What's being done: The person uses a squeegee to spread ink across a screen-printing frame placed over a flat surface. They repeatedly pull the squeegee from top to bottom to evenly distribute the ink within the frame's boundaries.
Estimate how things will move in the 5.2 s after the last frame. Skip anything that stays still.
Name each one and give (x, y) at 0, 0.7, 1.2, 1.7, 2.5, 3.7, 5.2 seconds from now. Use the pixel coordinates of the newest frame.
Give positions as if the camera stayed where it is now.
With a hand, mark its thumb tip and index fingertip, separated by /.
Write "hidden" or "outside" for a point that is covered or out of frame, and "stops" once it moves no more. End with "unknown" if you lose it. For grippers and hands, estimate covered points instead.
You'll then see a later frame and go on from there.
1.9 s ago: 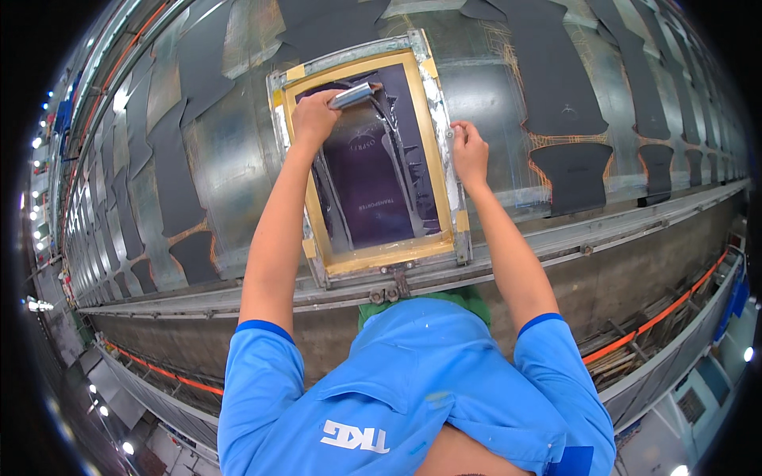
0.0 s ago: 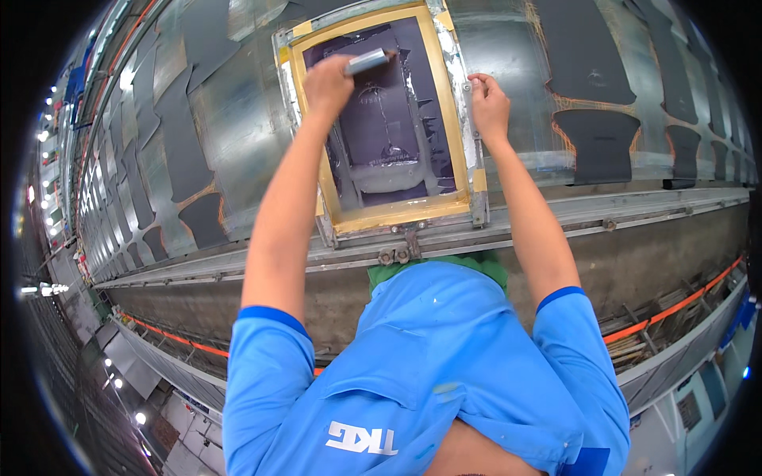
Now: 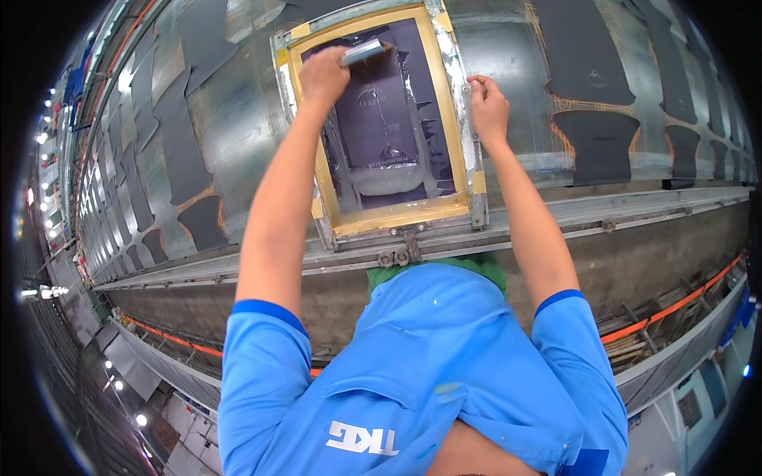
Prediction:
metal-handled squeegee: (360, 52) (392, 186) (344, 205) (229, 230) (239, 223) (220, 161) (226, 165)
yellow-taped screen-printing frame: (380, 118) (381, 114) (319, 132) (212, 170) (227, 172) (232, 168) (227, 170)
left hand: (343, 62)/(350, 49) (379, 195)/(389, 182) (339, 223)/(340, 201) (227, 248)/(227, 230) (236, 235)/(236, 221) (213, 169)/(217, 160) (217, 173)/(222, 164)
right hand: (475, 80)/(472, 80) (474, 74)/(470, 71) (419, 68)/(417, 65) (250, 142)/(252, 140) (267, 135)/(268, 131) (274, 135)/(276, 132) (267, 136)/(270, 133)

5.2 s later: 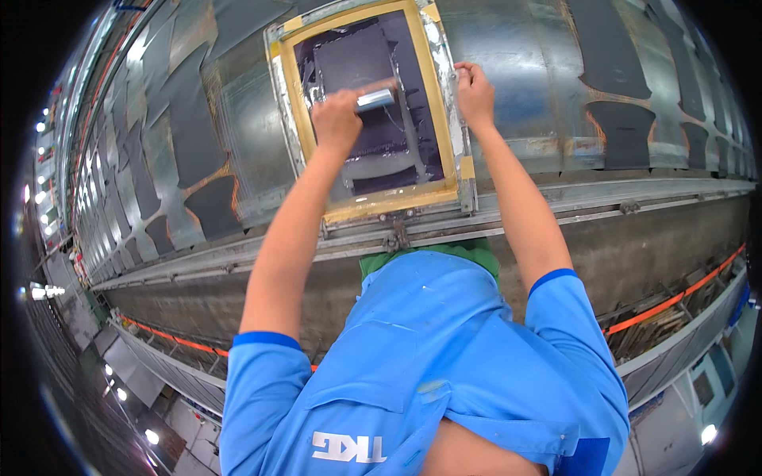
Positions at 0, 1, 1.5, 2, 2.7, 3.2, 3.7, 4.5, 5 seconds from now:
metal-handled squeegee: (367, 100) (254, 221) (242, 239) (208, 143) (237, 223) (210, 114) (235, 224) (229, 188) (226, 235)
yellow-taped screen-printing frame: (368, 107) (226, 165) (224, 167) (225, 168) (226, 166) (225, 168) (229, 168) (225, 165) (203, 179)
left hand: (348, 110)/(359, 97) (252, 235)/(250, 218) (240, 251)/(238, 236) (202, 151)/(204, 140) (232, 228)/(234, 221) (203, 124)/(207, 115) (227, 227)/(231, 219) (220, 192)/(225, 185) (225, 241)/(222, 231)
right hand: (462, 70)/(458, 69) (284, 111)/(285, 107) (266, 123)/(267, 119) (272, 128)/(274, 125) (269, 124)/(272, 120) (271, 130)/(274, 126) (272, 121)/(276, 119) (272, 123)/(274, 120) (244, 122)/(248, 116)

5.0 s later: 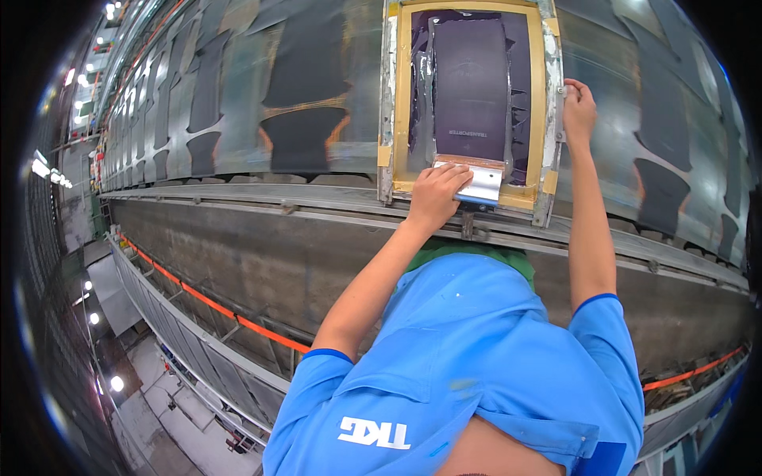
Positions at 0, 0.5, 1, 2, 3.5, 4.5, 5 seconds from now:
metal-handled squeegee: (469, 181) (313, 172) (302, 179) (309, 166) (310, 37) (288, 153) (327, 152)
yellow-taped screen-printing frame: (469, 98) (311, 101) (315, 102) (316, 105) (314, 104) (326, 101) (334, 104)
left hand: (457, 188)/(467, 174) (305, 182)/(312, 165) (293, 191)/(303, 176) (301, 170)/(309, 163) (296, 43)/(304, 35) (278, 164)/(276, 154) (316, 155)/(328, 148)
right hand: (571, 85)/(567, 82) (396, 77)/(394, 76) (388, 72)/(389, 70) (402, 75)/(404, 73) (384, 80)/(384, 79) (398, 72)/(399, 69) (409, 78)/(408, 76)

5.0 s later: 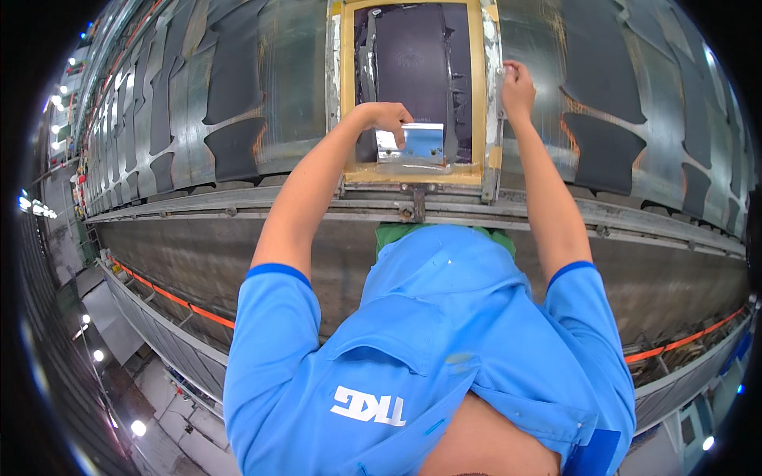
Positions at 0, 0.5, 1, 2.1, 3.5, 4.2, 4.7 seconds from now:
metal-handled squeegee: (410, 144) (408, 24) (405, 170) (401, 174) (400, 164) (409, 72) (407, 53)
yellow-taped screen-printing frame: (413, 88) (415, 83) (405, 82) (432, 66) (406, 78) stops
left hand: (399, 148)/(407, 140) (388, 29)/(399, 19) (390, 188)/(405, 169) (375, 186)/(396, 164) (383, 172)/(402, 161) (385, 71)/(403, 67) (388, 56)/(401, 48)
right hand: (510, 68)/(503, 65) (509, 72)/(504, 71) (500, 56)/(495, 55) (523, 67)/(518, 63) stops

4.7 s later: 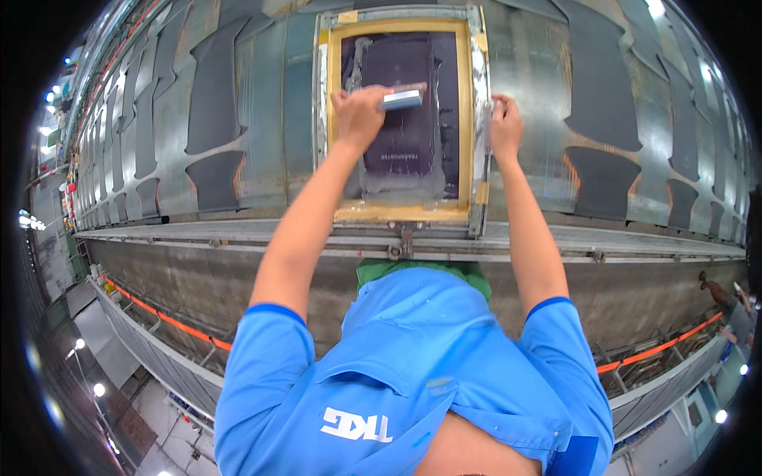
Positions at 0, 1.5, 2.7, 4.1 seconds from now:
metal-handled squeegee: (396, 98) (422, 205) (396, 160) (377, 59)
yellow-taped screen-printing frame: (400, 117) (380, 114) (396, 116) (410, 137)
left hand: (380, 101)/(391, 93) (412, 213)/(424, 203) (389, 165)/(395, 157) (363, 63)/(363, 58)
right hand: (500, 102)/(496, 98) (483, 93)/(477, 87) (478, 102)/(475, 97) (470, 111)/(467, 109)

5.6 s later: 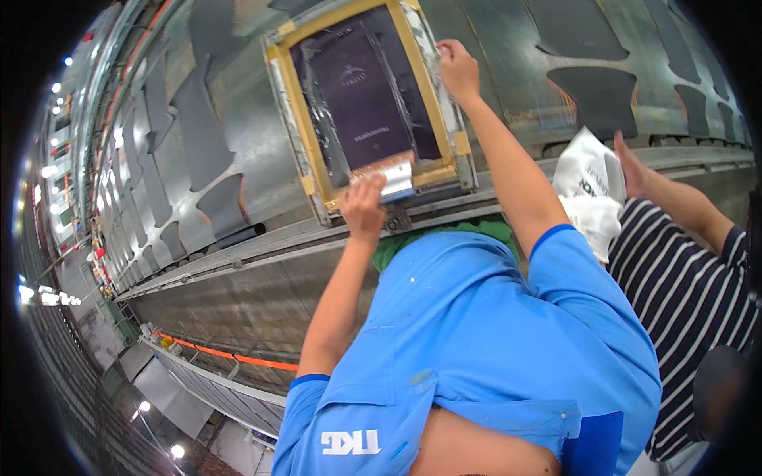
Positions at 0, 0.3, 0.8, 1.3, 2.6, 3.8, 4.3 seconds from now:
metal-handled squeegee: (385, 180) (342, 71) (361, 95) (399, 177) (395, 166) (401, 160) (355, 30)
yellow-taped screen-printing frame: (363, 101) (363, 98) (362, 94) (366, 99) (379, 90) stops
left hand: (370, 194)/(381, 178) (324, 82)/(332, 71) (343, 105)/(354, 92) (387, 187)/(393, 174) (385, 180)/(392, 160) (389, 172)/(398, 159) (341, 41)/(347, 35)
right hand: (443, 46)/(439, 44) (446, 51)/(441, 50) (448, 43)/(443, 42) (460, 22)/(455, 20) (456, 42)/(451, 39) (461, 46)/(456, 44) (462, 56)/(458, 55)

